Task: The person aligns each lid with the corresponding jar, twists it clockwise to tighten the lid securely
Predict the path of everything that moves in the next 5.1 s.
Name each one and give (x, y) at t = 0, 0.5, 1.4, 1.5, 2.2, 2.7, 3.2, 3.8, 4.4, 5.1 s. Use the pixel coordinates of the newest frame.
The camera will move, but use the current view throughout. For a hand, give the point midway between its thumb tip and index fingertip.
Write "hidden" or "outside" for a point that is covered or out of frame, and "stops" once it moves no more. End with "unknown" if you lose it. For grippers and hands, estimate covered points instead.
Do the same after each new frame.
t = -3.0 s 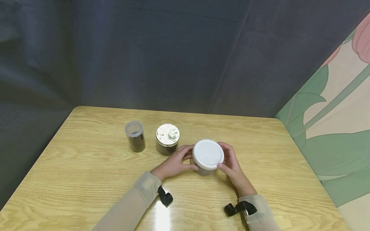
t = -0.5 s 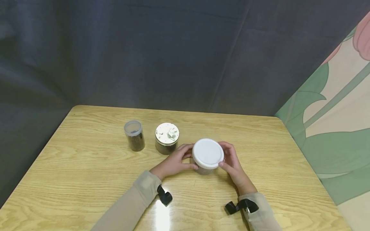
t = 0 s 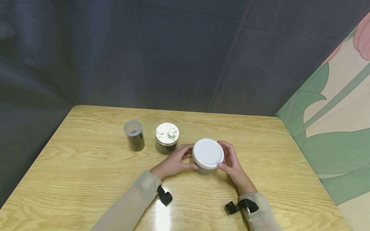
white round jar lid: (208, 153) (208, 153) (208, 154) (208, 154) (208, 154) (208, 154) (208, 153) (209, 153) (208, 147) (209, 140)
wide clear jar with dark contents: (205, 166) (205, 166) (205, 166) (205, 166) (205, 166) (205, 166) (205, 166) (206, 165) (205, 160) (206, 153)
left hand: (202, 156) (202, 156) (202, 156) (202, 156) (202, 156) (202, 156) (202, 156) (202, 155) (202, 151) (203, 145)

